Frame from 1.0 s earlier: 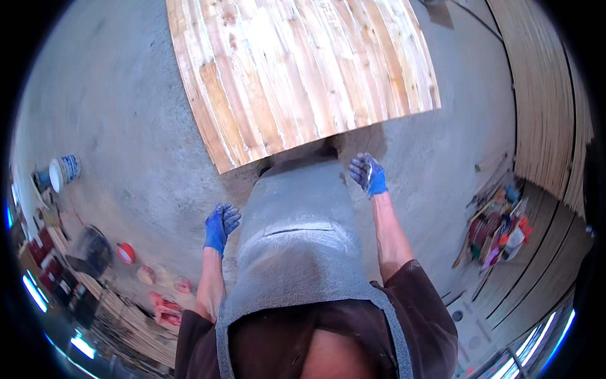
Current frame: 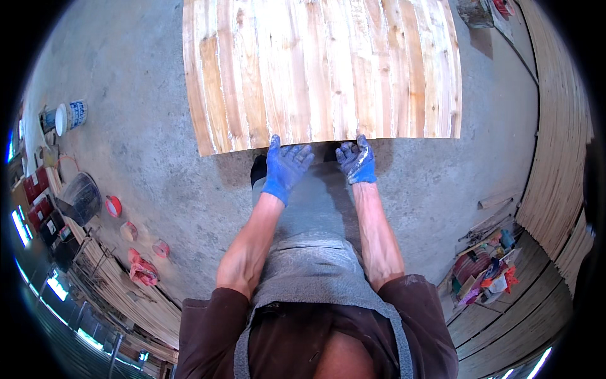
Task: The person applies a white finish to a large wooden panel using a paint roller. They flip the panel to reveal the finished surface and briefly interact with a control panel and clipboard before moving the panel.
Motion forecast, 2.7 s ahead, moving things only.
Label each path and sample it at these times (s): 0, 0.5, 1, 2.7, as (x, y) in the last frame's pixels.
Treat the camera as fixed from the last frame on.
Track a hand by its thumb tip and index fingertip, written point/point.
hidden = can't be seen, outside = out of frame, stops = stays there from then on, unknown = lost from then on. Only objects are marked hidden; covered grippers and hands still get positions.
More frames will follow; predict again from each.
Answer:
left hand: (275, 137)/(294, 141) (292, 159)/(299, 164) (227, 192)/(237, 195) (274, 224)/(282, 218)
right hand: (362, 136)/(357, 143) (344, 161)/(340, 166) (343, 134)/(337, 146) (397, 198)/(395, 194)

